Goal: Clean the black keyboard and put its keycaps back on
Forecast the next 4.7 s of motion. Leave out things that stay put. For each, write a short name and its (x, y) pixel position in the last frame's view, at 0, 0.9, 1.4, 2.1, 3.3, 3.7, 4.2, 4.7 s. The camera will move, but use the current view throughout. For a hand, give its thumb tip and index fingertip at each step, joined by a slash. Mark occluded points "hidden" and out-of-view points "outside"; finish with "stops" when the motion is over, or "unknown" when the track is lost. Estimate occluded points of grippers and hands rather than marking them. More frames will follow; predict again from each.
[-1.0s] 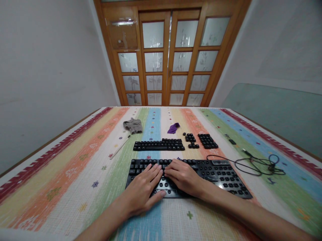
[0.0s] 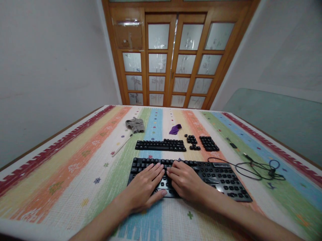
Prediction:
black square keycap: (165, 140) (165, 140) (165, 140) (171, 160) (172, 172) hidden hidden hidden
left hand: (166, 194)/(167, 172) (167, 197)/(171, 174) (168, 198)/(171, 173) (167, 194)/(170, 175) (171, 192)/(173, 172) (171, 192)/(175, 173) (168, 189)/(171, 173) (171, 194)/(172, 174)
right hand: (170, 178)/(168, 180) (173, 151)/(168, 156) (166, 139)/(165, 140) (173, 160)/(171, 159) (175, 173)/(174, 179) (173, 178)/(169, 175) (169, 184)/(164, 178) (170, 183)/(166, 180)

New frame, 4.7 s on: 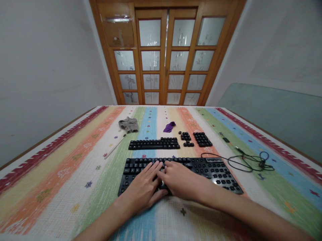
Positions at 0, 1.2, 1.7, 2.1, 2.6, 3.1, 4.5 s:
black square keycap: (162, 139) (162, 138) (168, 167) (169, 170) (171, 169) hidden hidden
left hand: (165, 192)/(165, 172) (166, 194)/(168, 172) (166, 191)/(168, 170) (165, 187)/(166, 166) (171, 191)/(173, 171) (172, 190)/(172, 170) (173, 196)/(175, 171)
right hand: (163, 182)/(160, 179) (162, 138)/(161, 138) (172, 169)/(169, 170) (173, 172)/(168, 172) (173, 172)/(172, 176) (170, 176)/(169, 178) (169, 140)/(169, 142)

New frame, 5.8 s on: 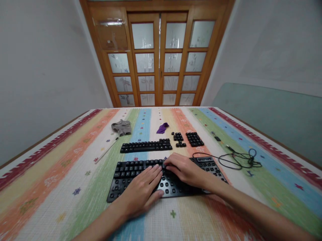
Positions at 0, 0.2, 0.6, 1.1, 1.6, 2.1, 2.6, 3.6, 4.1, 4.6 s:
black square keycap: (165, 165) (165, 168) (166, 173) hidden hidden hidden hidden hidden hidden hidden
black square keycap: (161, 140) (161, 140) (161, 140) (161, 140) (161, 140) (161, 140) (161, 140) (165, 154) (169, 171) (170, 172)
left hand: (163, 193)/(165, 174) (163, 192)/(165, 177) (161, 189)/(163, 176) (167, 188)/(168, 172) (169, 189)/(168, 172) (167, 191)/(168, 172) (168, 196)/(169, 172) (168, 191)/(169, 172) stops
right hand: (168, 167)/(165, 168) (167, 170)/(163, 169) (168, 174)/(165, 177) (169, 174)/(168, 179) (170, 179)/(166, 180) (166, 185)/(162, 182) (165, 142)/(161, 144) (167, 153)/(166, 153) (173, 171)/(171, 173) (170, 180)/(166, 178)

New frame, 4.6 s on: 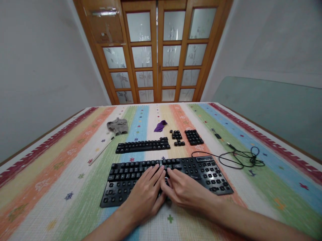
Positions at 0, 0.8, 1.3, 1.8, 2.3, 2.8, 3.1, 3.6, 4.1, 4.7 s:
black square keycap: (162, 139) (162, 139) (161, 138) (161, 134) (171, 163) (171, 169) hidden hidden hidden hidden
left hand: (165, 191)/(168, 173) (170, 193)/(170, 175) (170, 199)/(170, 175) (171, 198)/(170, 174) (169, 193)/(170, 174) (172, 189)/(173, 173) (171, 188)/(174, 172) (171, 189)/(175, 172) (175, 197)/(175, 172) (177, 207)/(176, 173)
right hand: (167, 183)/(163, 180) (166, 180)/(165, 178) (164, 137)/(162, 138) (160, 136)/(158, 136) (176, 167)/(170, 164) (175, 171)/(168, 167) (175, 172)/(170, 171) (178, 172)/(173, 174) (173, 185)/(163, 170) (171, 144)/(167, 144)

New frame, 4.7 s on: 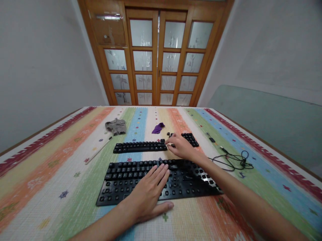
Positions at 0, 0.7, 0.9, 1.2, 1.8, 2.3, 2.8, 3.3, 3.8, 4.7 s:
wide black keycap: (163, 141) (162, 140) (164, 138) (171, 149) (176, 172) stops
left hand: (173, 206)/(173, 173) (173, 213)/(172, 173) (171, 206)/(172, 174) (172, 200)/(173, 172) (173, 193)/(174, 172) (175, 196)/(176, 173) (180, 199)/(176, 173) (150, 170)/(151, 154) (113, 144)/(114, 141) (118, 143)/(118, 140)
right hand: (168, 146)/(164, 146) (166, 139)/(162, 140) (168, 137)/(164, 136) (174, 150)/(171, 149) (180, 173)/(174, 175) (179, 180)/(175, 179) (177, 182)/(175, 181) (188, 171)/(181, 174) (191, 166)/(187, 168) (190, 168)/(185, 169)

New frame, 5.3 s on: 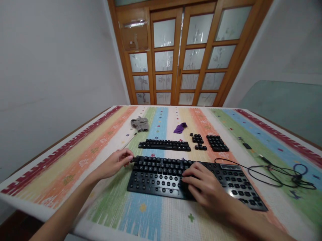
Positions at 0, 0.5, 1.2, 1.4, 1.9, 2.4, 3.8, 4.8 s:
wide black keycap: (135, 159) (134, 170) (135, 171) stops
black square keycap: (147, 140) (147, 140) (147, 140) (147, 140) (147, 140) hidden (147, 140) (143, 166)
left hand: (134, 157)/(133, 161) (135, 170)/(133, 171) (135, 170)/(134, 173) (135, 169)/(133, 172) (135, 170)/(133, 172) (132, 166)/(132, 171) (130, 165)/(131, 169) (136, 176)/(137, 168)
right hand: (189, 181)/(182, 184) (139, 176)/(138, 175) (137, 175)/(138, 179) (137, 176)/(138, 178) (135, 176)/(136, 177) (146, 144)/(146, 146) (148, 139)/(147, 139) (145, 169)/(143, 168)

